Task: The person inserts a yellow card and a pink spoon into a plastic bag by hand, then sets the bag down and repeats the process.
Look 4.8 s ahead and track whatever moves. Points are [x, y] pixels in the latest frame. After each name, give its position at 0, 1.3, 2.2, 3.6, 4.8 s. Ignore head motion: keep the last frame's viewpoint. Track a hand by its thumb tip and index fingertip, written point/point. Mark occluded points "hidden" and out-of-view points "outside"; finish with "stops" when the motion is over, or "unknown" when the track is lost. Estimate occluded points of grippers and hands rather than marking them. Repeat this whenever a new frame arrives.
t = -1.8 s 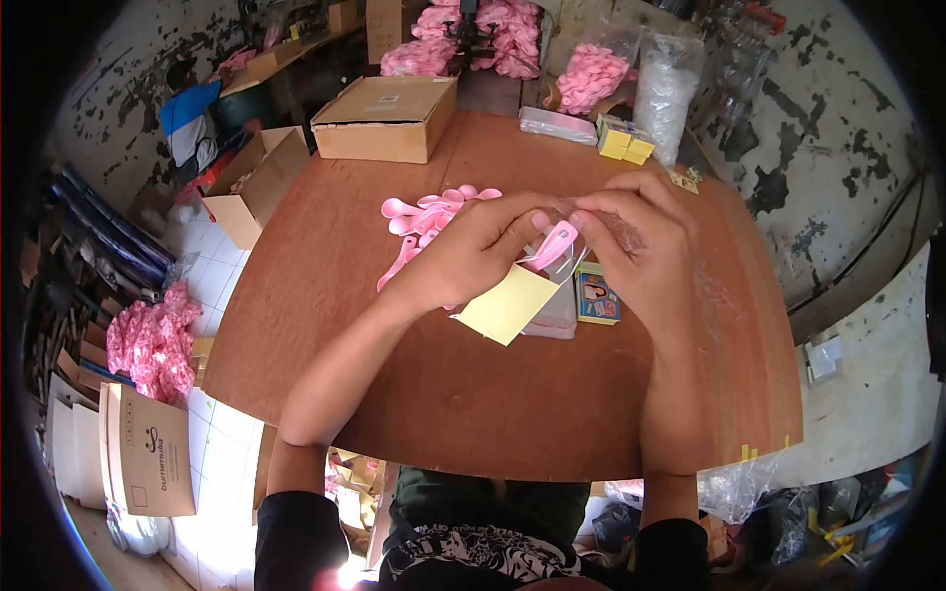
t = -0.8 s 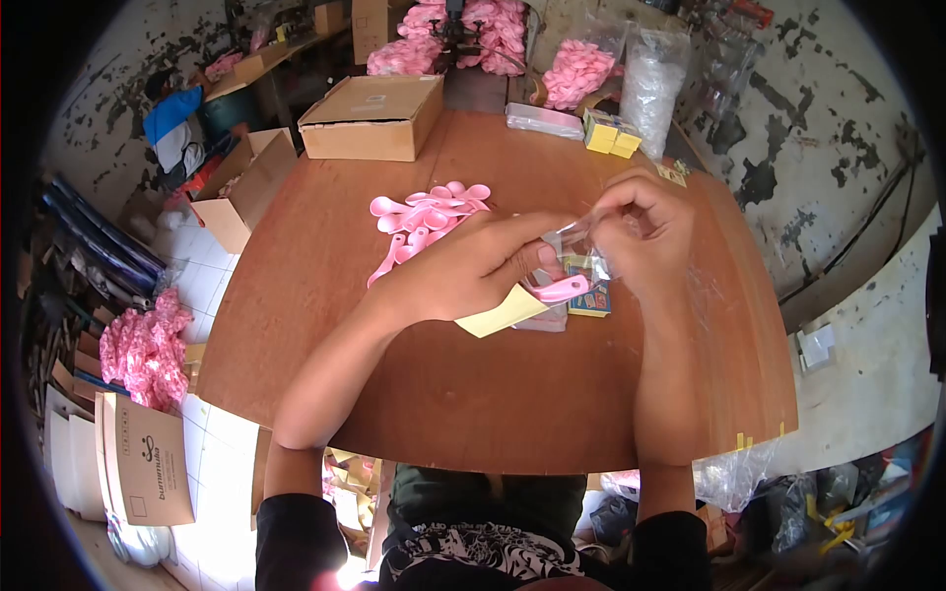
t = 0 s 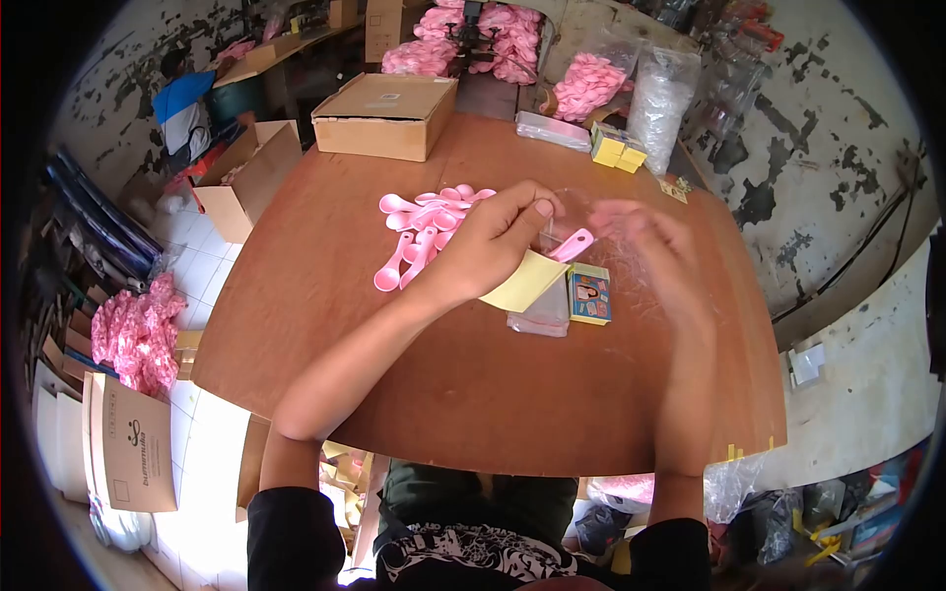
left hand: [547, 202]/[559, 213] [569, 270]/[570, 218] [540, 208]/[553, 202] [421, 516]/[443, 498] [487, 258]/[475, 217]
right hand: [629, 220]/[599, 204] [590, 226]/[584, 218] [595, 233]/[588, 224] [554, 305]/[556, 299] [554, 353]/[538, 318]

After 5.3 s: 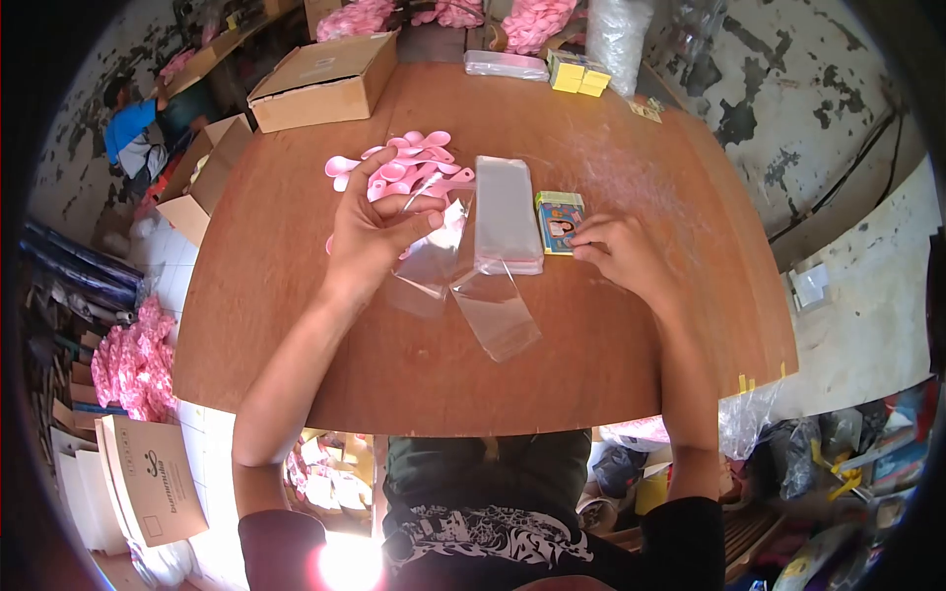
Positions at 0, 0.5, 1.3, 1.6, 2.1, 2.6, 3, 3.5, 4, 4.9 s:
clear plastic bag: [429, 263] [466, 291] [459, 300] [462, 295] [473, 297] [420, 302] [407, 299] [420, 297] stops
yellow card with printed front: [562, 225] [516, 201] [497, 273] [493, 267] [471, 303] [403, 315] [395, 312] [410, 310] [416, 314] [413, 318]
pink plastic spoon: hidden hidden hidden hidden hidden hidden hidden [513, 143] [497, 183] [434, 252]
left hand: [438, 214]/[399, 149] [478, 271]/[448, 174] [481, 281]/[473, 186] [482, 278]/[474, 185] [501, 265]/[512, 239] [447, 302]/[449, 238] [437, 295]/[439, 236] [448, 293]/[448, 238] [449, 296]/[447, 242] [455, 294]/[446, 232]
right hand: [583, 245]/[580, 233] [570, 192]/[566, 189] [533, 240]/[533, 240] [532, 239]/[530, 232] [518, 278]/[504, 264] [465, 195]/[455, 196] [430, 163]/[418, 149] [501, 151]/[531, 89] [489, 184]/[514, 127] [455, 207]/[454, 196]

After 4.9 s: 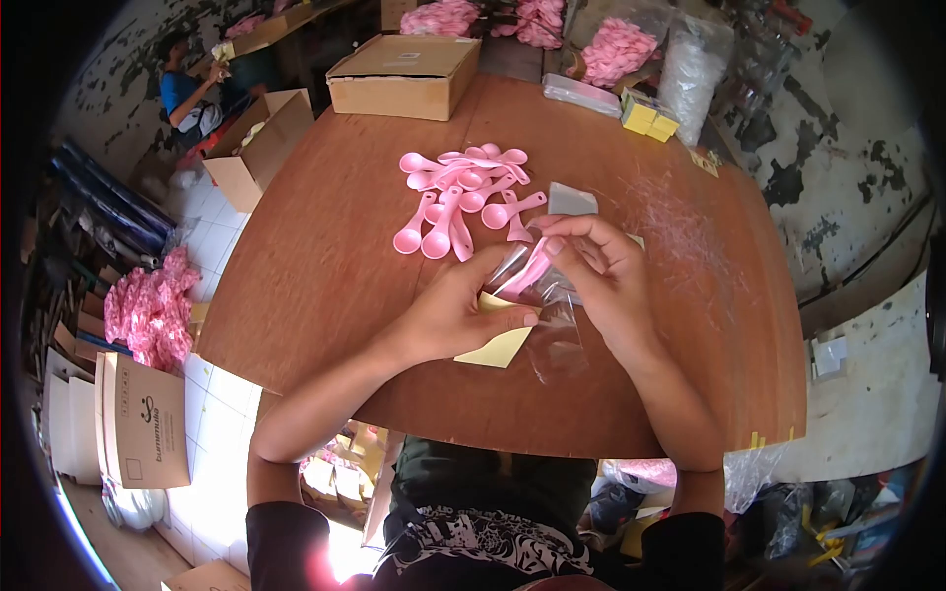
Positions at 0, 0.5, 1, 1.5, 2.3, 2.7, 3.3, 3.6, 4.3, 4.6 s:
clear plastic bag: [506, 310] [567, 216] [514, 349] [517, 369] [526, 336] [529, 325] [534, 334] [531, 338] stops
yellow card with printed front: [497, 332] [570, 233] [507, 366] [501, 384] [521, 350] [525, 344] [533, 343] [530, 344] stops
pink plastic spoon: [526, 273] [559, 209] [508, 333] [514, 325] [523, 314] [524, 306] [525, 294] stops
left hand: [535, 316]/[534, 255] [509, 275]/[495, 202] [524, 293]/[537, 269] [524, 330]/[547, 297] [527, 284]/[528, 252] [533, 288]/[541, 262] [520, 277]/[532, 272] [506, 281]/[524, 277] [502, 282]/[521, 286] [504, 283]/[519, 290]
right hand: [555, 236]/[554, 224] [598, 197]/[592, 185] [546, 273]/[546, 261] [570, 298]/[573, 296] [685, 231]/[685, 202] [555, 301]/[547, 292] [567, 291]/[559, 284] [568, 299]/[557, 295] [568, 298]/[556, 298] [570, 306]/[558, 304]

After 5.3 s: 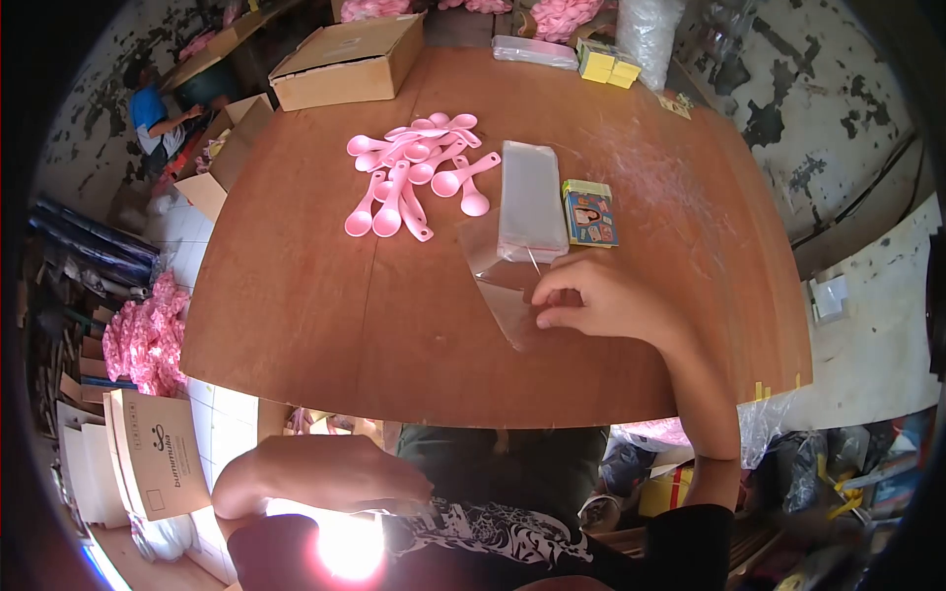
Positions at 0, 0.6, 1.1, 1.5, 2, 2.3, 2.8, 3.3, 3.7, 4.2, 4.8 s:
clear plastic bag: [503, 288] [489, 331] [474, 296] [483, 293] [490, 319] [472, 333] [524, 291] [504, 320] [477, 345] [470, 323] [465, 307]
yellow card with printed front: [590, 216] [590, 216] [590, 216] [588, 216] [563, 219] [556, 244] [533, 285] [488, 347] [451, 364] [449, 348] [453, 326]
pink plastic spoon: [466, 173] [466, 173] [466, 173] [466, 173] [466, 173] [466, 173] [466, 173] [466, 173] [464, 172] [488, 143] [565, 199]
left hand: [398, 502]/[417, 490] [483, 377]/[499, 343] [489, 289]/[495, 263] [510, 253]/[515, 251] [517, 275]/[525, 277] [525, 277]/[526, 281] [556, 270]/[554, 267] [559, 296]/[567, 249] [495, 351]/[508, 319] [498, 330]/[507, 291] [496, 306]/[509, 261]
right hand: [545, 309]/[544, 294] [536, 360]/[542, 345] [600, 242]/[599, 225] [609, 214]/[609, 210] [620, 190]/[610, 194] [598, 211]/[591, 215] [581, 247]/[574, 240] [542, 310]/[524, 291] [493, 174]/[483, 163] [477, 157]/[478, 152] [585, 195]/[574, 185]

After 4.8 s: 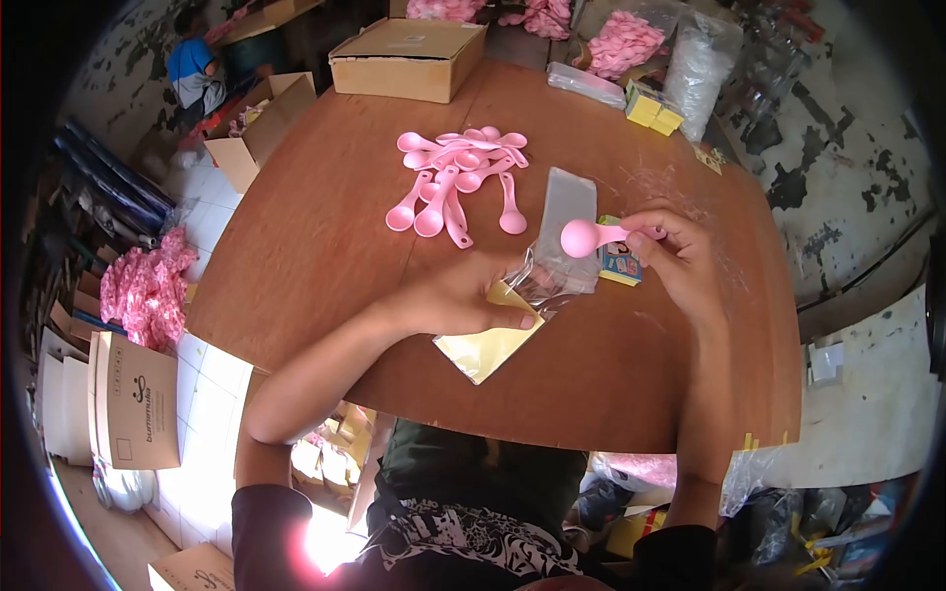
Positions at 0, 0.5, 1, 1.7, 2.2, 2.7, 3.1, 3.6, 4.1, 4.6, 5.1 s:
clear plastic bag: [506, 318] [502, 323] [495, 327] [489, 325] [505, 321] [508, 319] [508, 320] [517, 324] [518, 319] [604, 246] [520, 362]
yellow card with printed front: [488, 334] [482, 339] [477, 344] [477, 336] [491, 333] [491, 336] [490, 340] [497, 345] [496, 341] [584, 254] [506, 385]
pink plastic spoon: [609, 233] [602, 251] [597, 260] [609, 298] [599, 302] [609, 244] [596, 253] [570, 276] [545, 292] [606, 245] [530, 347]
left hand: [534, 322]/[550, 282] [531, 330]/[547, 285] [530, 333]/[551, 286] [531, 308]/[546, 289] [536, 287]/[533, 296] [539, 293]/[537, 295] [542, 298]/[540, 300] [548, 297]/[550, 296] [541, 271]/[549, 289] [522, 248]/[533, 222] [542, 290]/[556, 285]
right hand: [631, 233]/[622, 223] [624, 240]/[616, 236] [615, 253]/[611, 240] [619, 245]/[598, 245] [602, 243]/[589, 244] [664, 212]/[646, 209] [646, 216]/[634, 218] [599, 238]/[595, 235] [576, 249]/[573, 244] [654, 224]/[647, 211] [565, 279]/[567, 270]

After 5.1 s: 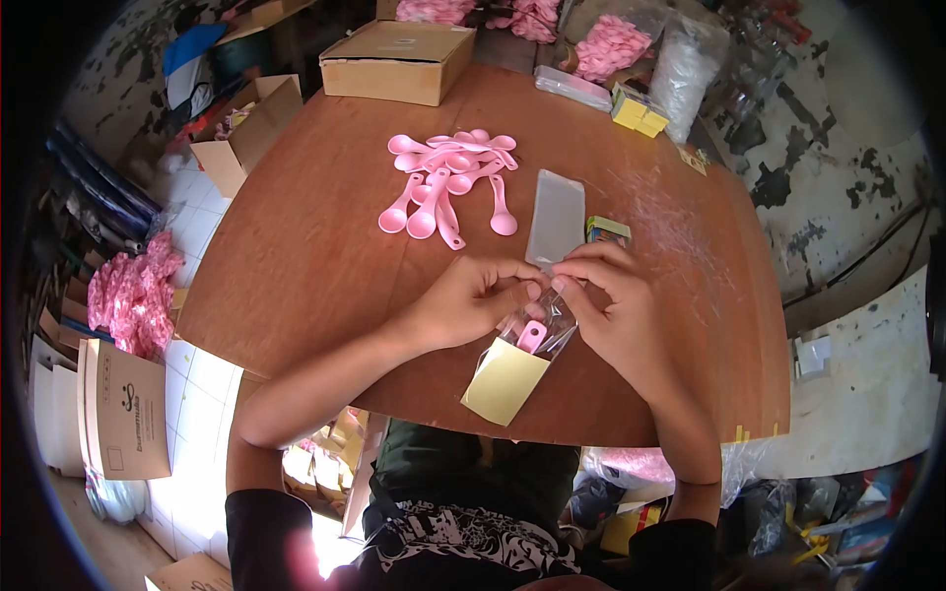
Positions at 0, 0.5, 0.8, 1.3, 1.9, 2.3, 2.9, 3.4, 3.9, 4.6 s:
clear plastic bag: [517, 359] [516, 375] [527, 366] [523, 364] [529, 365] [533, 335] [536, 329] [537, 332] [536, 331] hidden
yellow card with printed front: [504, 381] [498, 394] [500, 391] [507, 386] [502, 392] [520, 363] [531, 354] [534, 345] [533, 343] hidden
pink plastic spoon: [528, 343] [530, 358] [532, 354] [534, 346] [535, 357] [538, 322] [542, 310] [544, 300] [545, 299] hidden
left hand: [538, 288]/[550, 283] [536, 331]/[559, 300] [534, 328]/[558, 293] [540, 312]/[551, 281] [539, 327]/[556, 295] [535, 287]/[541, 256] [535, 275]/[536, 251] [525, 274]/[535, 271] [515, 282]/[531, 281] [446, 495]/[462, 495]
right hand: [560, 277]/[562, 268] [566, 295]/[576, 294] [690, 244]/[690, 246] [589, 297]/[595, 286] [611, 276]/[613, 281] [717, 249]/[718, 243] [559, 295]/[552, 286] [574, 290]/[565, 285] [575, 302]/[563, 295] [594, 264]/[594, 243]

